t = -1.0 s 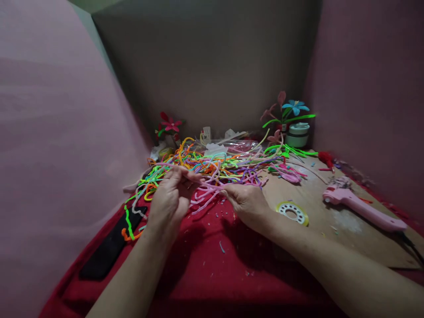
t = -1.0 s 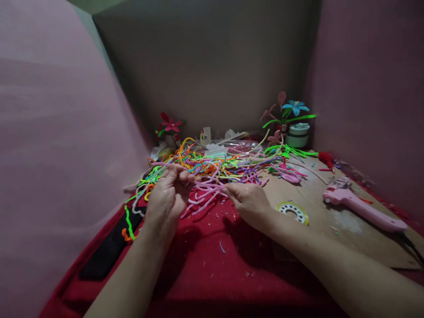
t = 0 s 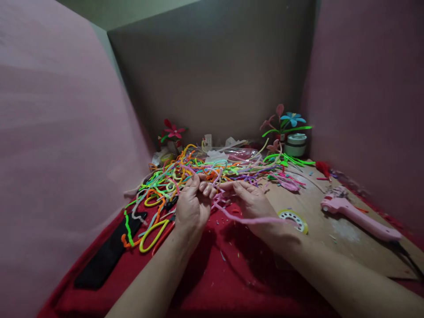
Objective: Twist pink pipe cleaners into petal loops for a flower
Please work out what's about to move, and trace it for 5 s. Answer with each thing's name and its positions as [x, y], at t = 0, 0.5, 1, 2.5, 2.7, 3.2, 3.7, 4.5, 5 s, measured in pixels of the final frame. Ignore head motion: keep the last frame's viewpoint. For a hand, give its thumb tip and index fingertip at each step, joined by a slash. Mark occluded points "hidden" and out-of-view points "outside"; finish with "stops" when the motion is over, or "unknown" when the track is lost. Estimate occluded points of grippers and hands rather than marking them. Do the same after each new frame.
pink pipe cleaner: [221, 201] [217, 196] [215, 185] [213, 206] [212, 208] [216, 189] [216, 190] [217, 190] [221, 194]
left hand: [199, 171]/[202, 176] [183, 171]/[187, 175] [207, 174]/[213, 177] [191, 170]/[199, 181] [191, 169]/[200, 181] [231, 196]/[229, 194] [229, 194]/[226, 199] [228, 193]/[224, 198] [224, 189]/[217, 199]
right hand: [233, 182]/[225, 186] [220, 198]/[211, 197] [219, 200]/[216, 205] [216, 215]/[222, 211] [215, 218]/[222, 214] [226, 199]/[227, 199] [224, 205]/[221, 213] [221, 203]/[226, 209] [222, 207]/[231, 216]

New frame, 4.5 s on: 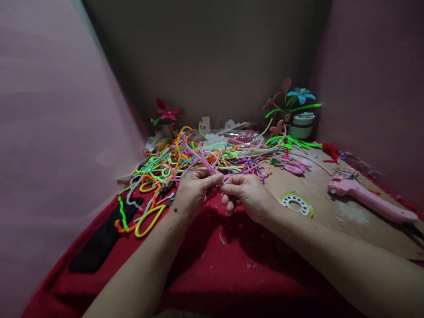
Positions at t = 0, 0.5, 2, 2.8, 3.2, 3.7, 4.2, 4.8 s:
pink pipe cleaner: [214, 173] [219, 177] [220, 171] [219, 180] [220, 179] [220, 177] [219, 181] [221, 174]
left hand: [226, 175]/[222, 182] [222, 171]/[215, 182] [224, 178]/[223, 175] [220, 188]/[219, 194] [223, 187]/[219, 194] [223, 183]/[224, 178] [224, 188]/[216, 195] [217, 181]/[222, 183]
right hand: [219, 187]/[224, 193] [220, 191]/[230, 200] [224, 182]/[226, 188] [224, 193]/[224, 201] [228, 192]/[225, 197] [224, 182]/[222, 187] [226, 194]/[221, 201] [222, 183]/[226, 193]

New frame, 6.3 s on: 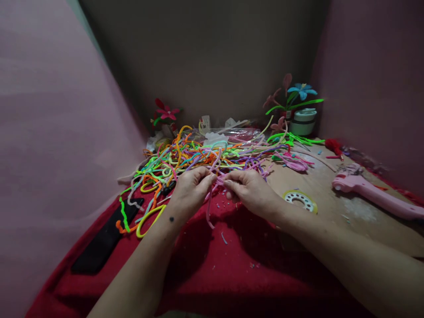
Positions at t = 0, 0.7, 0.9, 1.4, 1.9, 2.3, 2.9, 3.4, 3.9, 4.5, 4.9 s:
pink pipe cleaner: [218, 179] [221, 179] [223, 180] [223, 182] [222, 186] [222, 189] [225, 192] [228, 196] [230, 185] [230, 179] [234, 180]
left hand: [216, 176]/[211, 187] [222, 175]/[221, 179] [224, 175]/[225, 182] [228, 177]/[223, 188] [222, 173]/[217, 183] [223, 174]/[215, 184] [227, 176]/[218, 186] [231, 179]/[225, 185] [230, 176]/[228, 182] [234, 190]/[229, 194] [237, 185]/[233, 199]
right hand: [222, 182]/[222, 192] [220, 189]/[221, 197] [219, 187]/[221, 198] [220, 186]/[219, 199] [222, 187]/[222, 196] [220, 185]/[218, 195] [221, 184]/[221, 194] [222, 192]/[229, 197] [225, 181]/[227, 183] [226, 176]/[225, 181] [229, 170]/[232, 176]

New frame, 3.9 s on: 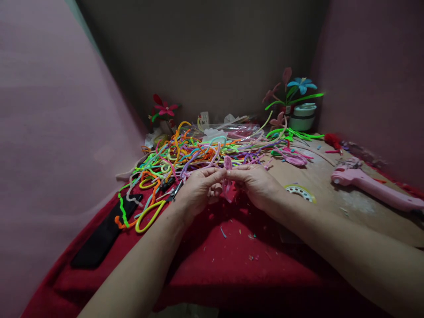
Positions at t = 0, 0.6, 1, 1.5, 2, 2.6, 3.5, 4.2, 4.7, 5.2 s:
pink pipe cleaner: [228, 179] [229, 173] [232, 174] [235, 174] [236, 173] [237, 172] [236, 172] [235, 172] [235, 173] [233, 176]
left hand: [228, 170]/[227, 177] [233, 184]/[227, 188] [236, 179]/[231, 193] [237, 178]/[236, 171] [233, 188]/[234, 185] [237, 185]/[232, 188] [231, 182]/[232, 187] [231, 183]/[233, 186] [230, 184]/[231, 190] [233, 184]/[228, 190]
right hand: [223, 175]/[225, 177] [224, 170]/[223, 175] [227, 164]/[231, 170] [234, 162]/[239, 167] [233, 162]/[237, 167] [232, 161]/[237, 168] [228, 163]/[233, 172] [228, 162]/[234, 173] [227, 165]/[232, 175] [225, 170]/[229, 176]

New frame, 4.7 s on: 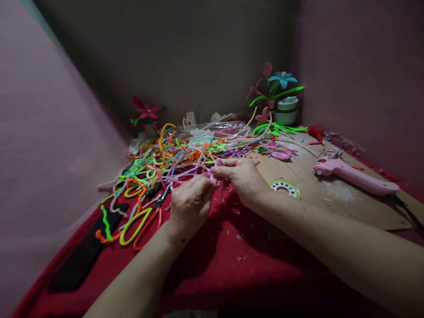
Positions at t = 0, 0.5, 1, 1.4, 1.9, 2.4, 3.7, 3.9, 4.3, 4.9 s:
pink pipe cleaner: [217, 175] [216, 178] [217, 176] [216, 175] [215, 176] [219, 174] [209, 165] [207, 165] [205, 167] [199, 163]
left hand: [214, 186]/[215, 193] [218, 186]/[212, 193] [216, 178]/[213, 187] [218, 179]/[211, 184] [218, 180]/[210, 181] [221, 184]/[218, 176] [207, 170]/[208, 175] [205, 170]/[206, 177] [204, 171]/[204, 177] [196, 171]/[200, 176]
right hand: [207, 167]/[214, 177] [206, 172]/[213, 177] [207, 168]/[213, 175] [209, 172]/[209, 175] [206, 173]/[206, 175] [214, 168]/[216, 171] [209, 171]/[212, 178] [206, 177]/[210, 177] [204, 178]/[205, 173] [202, 176]/[200, 180]

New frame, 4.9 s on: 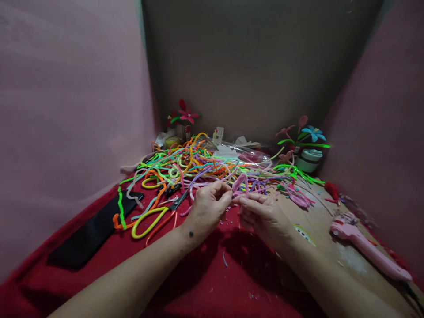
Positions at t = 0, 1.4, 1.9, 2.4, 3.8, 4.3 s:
pink pipe cleaner: [239, 186] [239, 193] [239, 194] [240, 194] [238, 196] [236, 195]
left hand: [233, 192]/[233, 197] [233, 202]/[233, 208] [232, 204]/[232, 209] [232, 204]/[232, 209] [231, 204]/[232, 210] [234, 202]/[233, 209]

